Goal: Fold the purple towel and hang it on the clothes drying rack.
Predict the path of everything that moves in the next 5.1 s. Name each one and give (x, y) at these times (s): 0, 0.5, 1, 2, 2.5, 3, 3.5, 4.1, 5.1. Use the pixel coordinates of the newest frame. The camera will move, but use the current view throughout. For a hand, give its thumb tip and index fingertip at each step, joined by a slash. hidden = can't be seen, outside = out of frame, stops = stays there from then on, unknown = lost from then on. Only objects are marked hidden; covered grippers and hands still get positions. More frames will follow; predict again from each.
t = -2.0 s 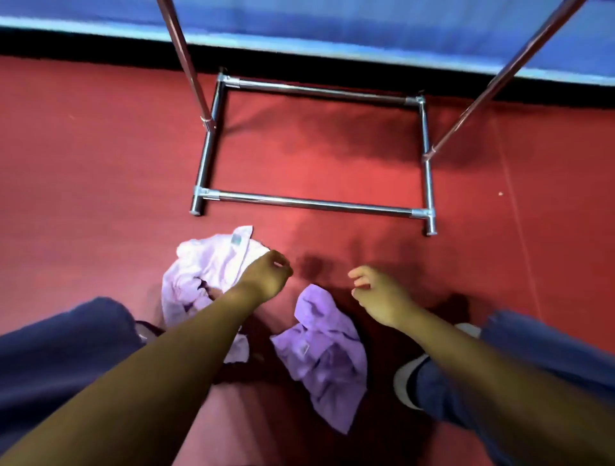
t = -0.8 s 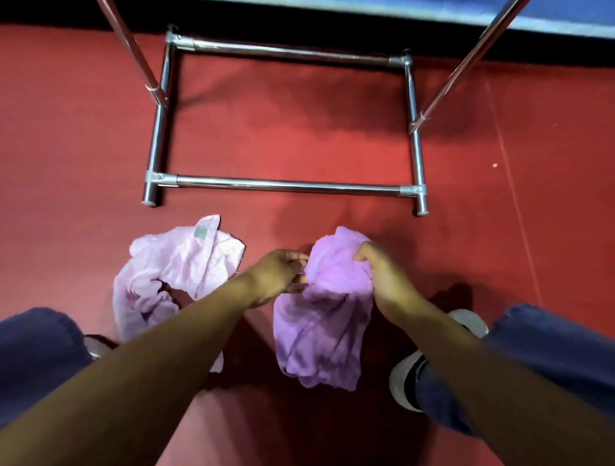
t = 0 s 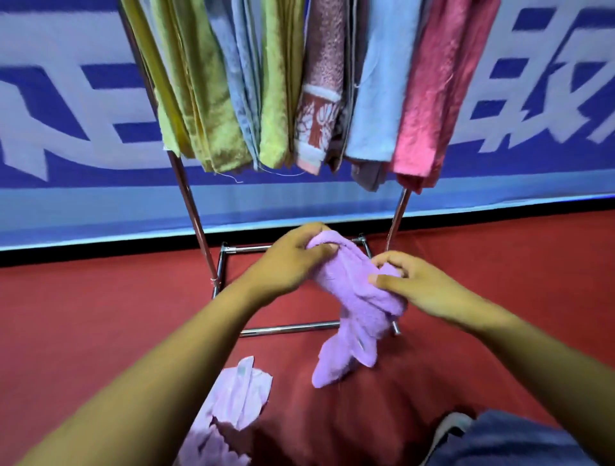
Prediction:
purple towel: (359, 300) (357, 288) (356, 331) (340, 286) (326, 223) (362, 208) (358, 240) (379, 318) (356, 287)
left hand: (332, 247)/(340, 249) (360, 188)/(376, 195) (314, 150)/(310, 165) (163, 65)/(143, 83) outside (84, 10)/(56, 8) (192, 98)/(172, 99) (328, 77)/(326, 66) (336, 103)/(378, 97)
right hand: (369, 282)/(366, 275) (352, 221)/(342, 198) (366, 197)/(405, 201) (448, 174)/(470, 176) (519, 54)/(503, 31) (540, 6)/(539, 26) (487, 59)/(501, 79) (369, 67)/(386, 82) (340, 124)/(339, 111)

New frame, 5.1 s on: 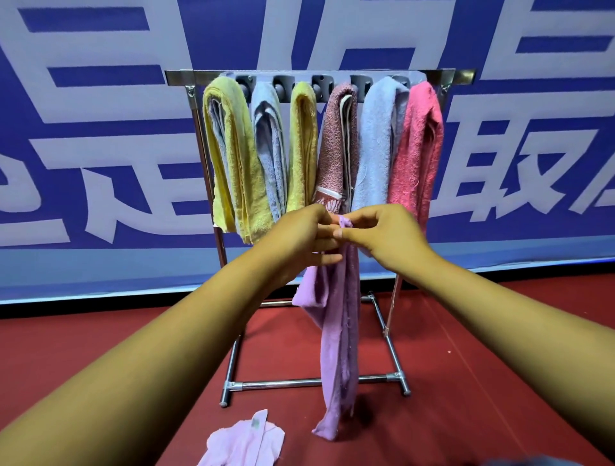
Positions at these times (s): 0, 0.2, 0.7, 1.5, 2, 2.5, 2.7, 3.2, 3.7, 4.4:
purple towel: (337, 322) (336, 331) (343, 324) (364, 303) (344, 310) (326, 310) (331, 301) (329, 291) (333, 301) (310, 286)
left hand: (330, 225)/(351, 224) (330, 226)/(348, 227) (324, 317)/(321, 233) (367, 277)/(341, 247) (304, 251)/(302, 244) (283, 243)/(292, 228) (273, 210)/(278, 209) (275, 195)/(288, 206) (277, 214)/(266, 215) (264, 191)/(263, 173)
right hand: (335, 231)/(334, 223) (341, 227)/(338, 225) (359, 202)/(352, 204) (372, 184)/(366, 188) (371, 193)/(365, 200) (384, 194)/(379, 197) (385, 189)/(373, 192) (383, 181)/(373, 180) (380, 191)/(377, 190) (370, 186)/(373, 181)

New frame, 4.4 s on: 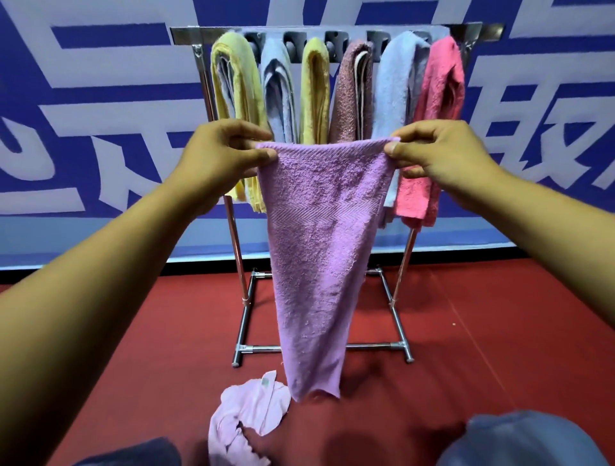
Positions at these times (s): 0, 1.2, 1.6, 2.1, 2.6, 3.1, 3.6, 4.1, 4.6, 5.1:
purple towel: (319, 250) (321, 290) (327, 299) (327, 306) (343, 311) (341, 315) (339, 299) (349, 305) (352, 304) (345, 293)
left hand: (275, 153)/(273, 135) (270, 190)/(271, 195) (283, 200)/(281, 203) (314, 203)/(314, 195) (332, 204)/(330, 204) (333, 212)/(339, 200) (317, 216)/(327, 205) (328, 228)/(335, 217) (327, 225)/(337, 205) (322, 211)/(323, 202)
right hand: (383, 148)/(387, 142) (375, 188)/(381, 190) (356, 193)/(374, 195) (345, 204)/(349, 198) (344, 210)/(342, 201) (342, 217)/(339, 207) (350, 215)/(341, 207) (366, 208)/(353, 198) (371, 211)/(358, 197) (365, 205)/(353, 195)

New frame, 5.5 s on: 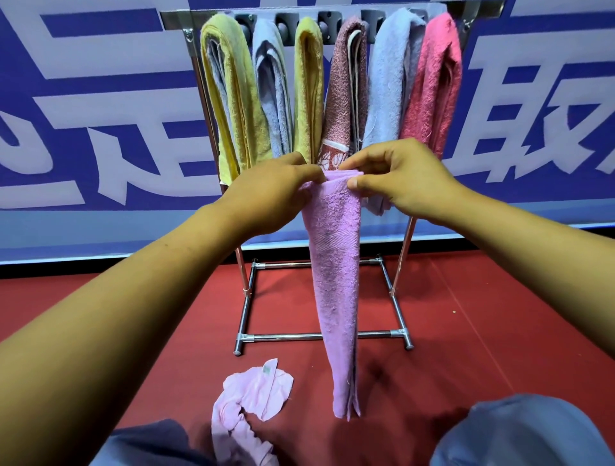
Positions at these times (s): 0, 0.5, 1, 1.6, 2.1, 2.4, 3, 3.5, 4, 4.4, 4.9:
purple towel: (336, 281) (338, 274) (325, 268) (337, 269) (338, 276) (325, 270) (324, 245) (330, 245) (335, 276) (340, 265) (336, 275)
left hand: (312, 188)/(322, 177) (325, 181)/(311, 175) (326, 166)/(314, 159) (334, 183)/(336, 175) (345, 159)/(342, 168) (336, 153)/(332, 151) (313, 175)/(325, 173) (321, 154)/(332, 155) (306, 171)/(323, 185) (326, 223)/(337, 226) (327, 195)/(343, 191)
right hand: (353, 186)/(341, 174) (357, 170)/(354, 163) (358, 162)/(346, 152) (345, 172)/(340, 155) (338, 173)/(347, 167) (343, 155)/(344, 162) (341, 138)/(343, 140) (342, 228)/(341, 233) (343, 199)/(333, 204) (353, 177)/(342, 181) (355, 179)/(344, 186)

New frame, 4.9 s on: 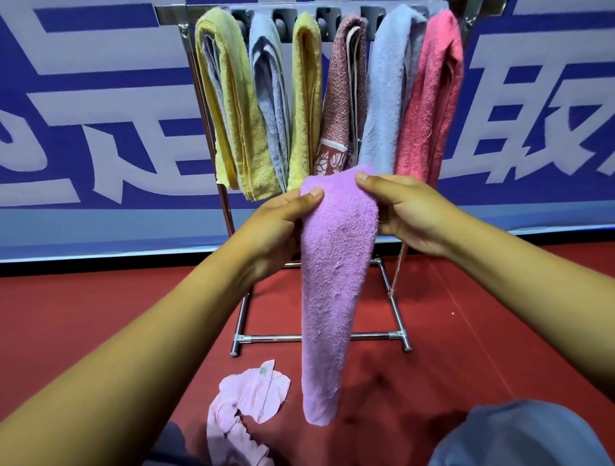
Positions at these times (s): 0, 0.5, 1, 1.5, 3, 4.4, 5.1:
purple towel: (332, 279) (331, 278) (333, 270) (339, 282) (344, 277) (338, 273) (329, 262)
left hand: (323, 196)/(340, 193) (310, 178)/(319, 182) (320, 221)/(323, 198) (325, 216)/(337, 222) (328, 246)/(338, 239) (313, 238)/(320, 201) (318, 244)/(324, 191)
right hand: (353, 179)/(341, 187) (353, 231)/(339, 227) (345, 202)/(330, 195) (358, 193)/(347, 190) (361, 187)/(354, 186) (348, 208)/(354, 206) (352, 228)/(344, 179)

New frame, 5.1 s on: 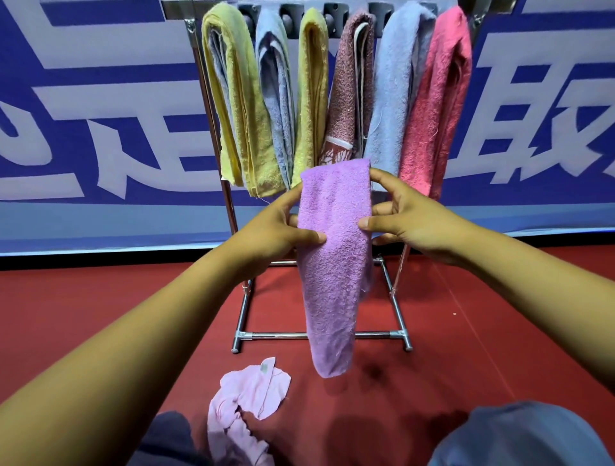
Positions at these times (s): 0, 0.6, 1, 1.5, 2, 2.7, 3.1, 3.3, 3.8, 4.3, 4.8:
purple towel: (333, 259) (326, 283) (329, 267) (331, 284) (347, 278) (322, 277) (327, 269) (325, 277) (319, 264) stops
left hand: (322, 242)/(329, 188) (315, 223)/(317, 200) (311, 216)/(290, 197) (308, 213)/(286, 200) (328, 229)/(341, 225) (311, 201)/(324, 197) (315, 215)/(321, 198) (313, 214)/(323, 197) (302, 197)/(318, 181) (309, 206)/(316, 172) (300, 204)/(313, 170)
right hand: (358, 226)/(350, 176) (348, 209)/(346, 197) (348, 208)/(366, 175) (350, 201)/(355, 179) (355, 206)/(378, 190) (349, 212)/(343, 182) (348, 208)/(347, 182) (347, 208)/(351, 184) (349, 208)/(344, 212) (340, 200)/(343, 205) (337, 199)/(339, 203)

